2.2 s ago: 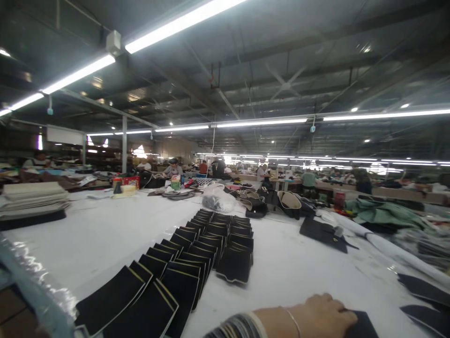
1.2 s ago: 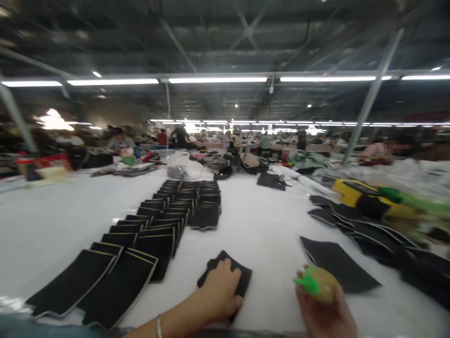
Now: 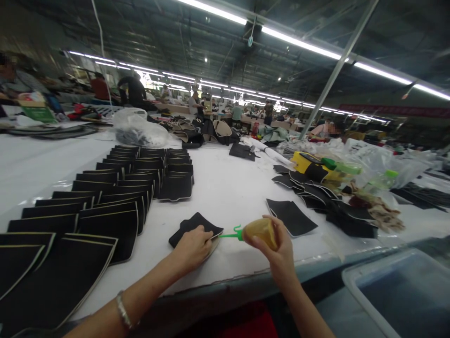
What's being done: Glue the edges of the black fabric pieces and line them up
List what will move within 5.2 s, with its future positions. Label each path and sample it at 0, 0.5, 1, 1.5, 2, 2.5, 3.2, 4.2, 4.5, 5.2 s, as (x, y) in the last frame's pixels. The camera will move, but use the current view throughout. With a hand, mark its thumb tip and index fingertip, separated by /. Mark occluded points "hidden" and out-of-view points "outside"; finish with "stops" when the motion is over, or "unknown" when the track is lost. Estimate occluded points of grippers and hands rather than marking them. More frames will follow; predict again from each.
glue bottle with green nozzle: (258, 233) (247, 233) (250, 232) (255, 231) (252, 238) (253, 236) (249, 248) (245, 254) (246, 252) (256, 237)
left hand: (211, 236)/(213, 242) (209, 238)/(215, 240) (211, 240)/(217, 236) (210, 242)/(217, 235) stops
right hand: (254, 235)/(265, 217) (237, 238)/(248, 216) (241, 235)/(251, 215) (245, 234)/(254, 216) (245, 240)/(253, 220) (244, 244)/(252, 223) (242, 257)/(249, 234) (242, 261)/(247, 234) (242, 260)/(248, 233) (247, 244)/(257, 224)

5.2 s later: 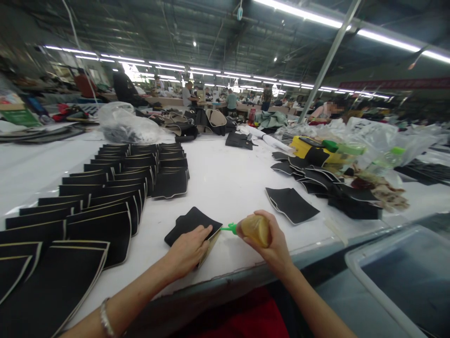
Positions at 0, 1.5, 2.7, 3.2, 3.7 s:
glue bottle with green nozzle: (254, 230) (292, 212) outside hidden hidden
black fabric piece: (193, 229) (174, 188) (166, 188) stops
black fabric piece: (291, 205) (291, 205) (288, 205) (245, 217) (199, 236)
left hand: (207, 239)/(212, 227) (170, 200)/(165, 198) (306, 231)/(300, 211) (245, 241)/(252, 229) (209, 253)/(207, 235)
right hand: (245, 238)/(255, 216) (303, 209)/(277, 201) outside unknown

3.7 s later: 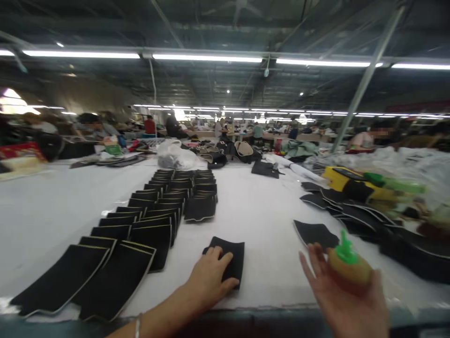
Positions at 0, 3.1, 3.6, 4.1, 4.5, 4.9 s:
glue bottle with green nozzle: hidden hidden hidden (302, 249) (276, 255) (267, 255)

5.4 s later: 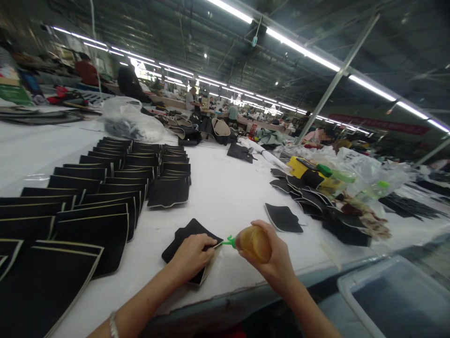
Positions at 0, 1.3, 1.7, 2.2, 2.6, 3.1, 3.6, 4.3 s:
glue bottle with green nozzle: (253, 243) (258, 248) (259, 253) (256, 268) (255, 269) (257, 260) (264, 251) (262, 252)
right hand: (242, 248)/(252, 224) (251, 254)/(259, 232) (252, 260)/(258, 237) (252, 275)/(256, 246) (251, 278)/(255, 247) (254, 267)/(259, 241) (256, 262)/(264, 237) (255, 257)/(264, 235)

